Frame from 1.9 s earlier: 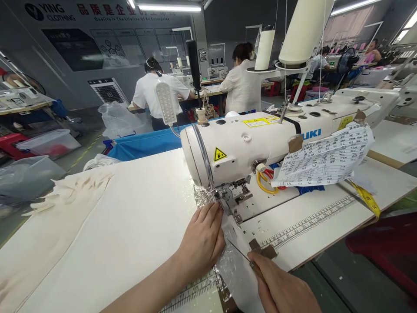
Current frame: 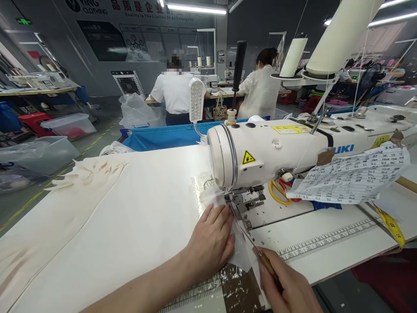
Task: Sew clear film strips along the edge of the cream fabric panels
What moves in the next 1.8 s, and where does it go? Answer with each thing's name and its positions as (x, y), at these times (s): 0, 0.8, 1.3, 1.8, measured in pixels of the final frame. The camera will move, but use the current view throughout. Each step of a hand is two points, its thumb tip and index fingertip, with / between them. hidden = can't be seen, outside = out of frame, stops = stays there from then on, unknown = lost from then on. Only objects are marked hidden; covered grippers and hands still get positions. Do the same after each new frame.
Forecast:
wooden-handled awl: (262, 256) (270, 255) (276, 255) (261, 257)
sheer white fabric piece: (237, 241) (221, 213) (217, 204) (211, 191)

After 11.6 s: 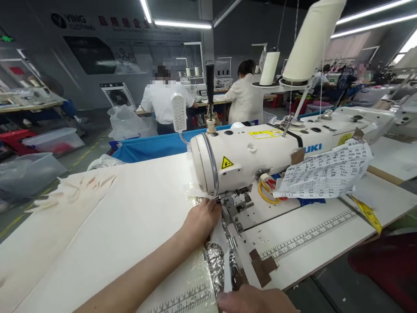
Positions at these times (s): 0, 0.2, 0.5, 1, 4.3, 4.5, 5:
wooden-handled awl: hidden hidden (237, 231) (229, 223) hidden (250, 251) (239, 245)
sheer white fabric piece: (225, 252) (229, 241) (231, 232) (223, 226) (236, 275) (234, 275) (226, 266)
left hand: (212, 209)/(215, 212) (214, 208)/(216, 210) (216, 210)/(218, 212) (216, 209)/(218, 210) (211, 219)/(221, 212) (215, 225)/(226, 220) (214, 223)/(221, 213)

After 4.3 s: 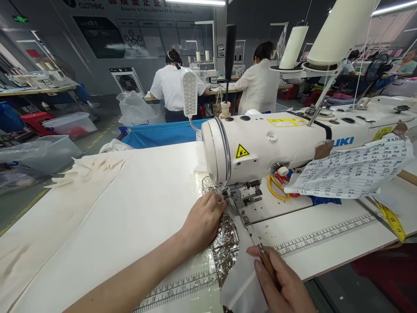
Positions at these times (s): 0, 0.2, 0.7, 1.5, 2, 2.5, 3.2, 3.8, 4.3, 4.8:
wooden-handled awl: hidden (256, 245) (246, 239) (247, 233) (241, 224) (238, 222) (241, 223) (242, 228) (250, 249) (259, 274)
sheer white fabric piece: (241, 268) (239, 267) (231, 258) (232, 245) (228, 239) (226, 238) (226, 234) (225, 241) (237, 270) (239, 267)
left hand: (217, 210)/(228, 204) (221, 217)/(233, 213) (220, 215)/(228, 205) (220, 200)/(223, 205) (221, 200)/(223, 205) (222, 200)/(223, 206) (217, 201)/(222, 204) (221, 205)/(229, 209) (225, 224)/(235, 210) (224, 226)/(233, 208)

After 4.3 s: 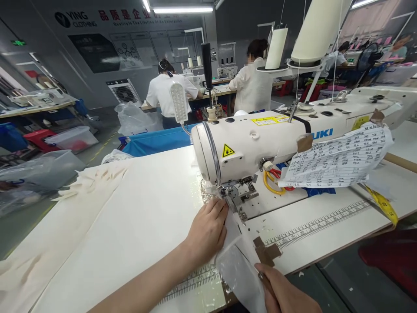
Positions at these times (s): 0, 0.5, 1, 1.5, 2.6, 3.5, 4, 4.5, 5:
wooden-handled awl: (248, 242) (257, 264) (253, 251) (247, 244) (241, 238) (271, 239) (270, 238) (272, 238) (241, 238)
sheer white fabric piece: (237, 263) (239, 260) (238, 259) (239, 253) (231, 237) (216, 205) (212, 198) (209, 193) (205, 182)
left hand: (224, 221)/(232, 207) (222, 223)/(230, 205) (225, 226)/(231, 206) (227, 234)/(232, 213) (227, 223)/(229, 209) (230, 232)/(232, 211) (231, 234)/(232, 212) (231, 232)/(231, 209) (224, 218)/(226, 202)

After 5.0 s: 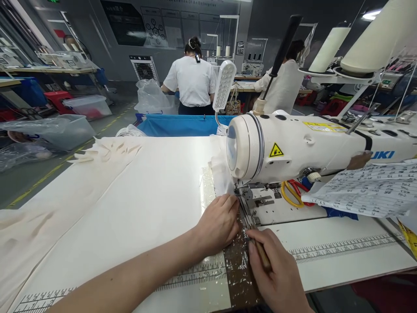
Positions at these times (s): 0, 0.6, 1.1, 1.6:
wooden-handled awl: (258, 245) (241, 227) (248, 241) hidden
left hand: (237, 219)/(241, 203) (235, 215)/(240, 202) (231, 208)/(234, 196) (230, 205)/(231, 194)
right hand: (253, 244)/(245, 235) (246, 237)/(239, 223) (255, 253)/(245, 237) outside

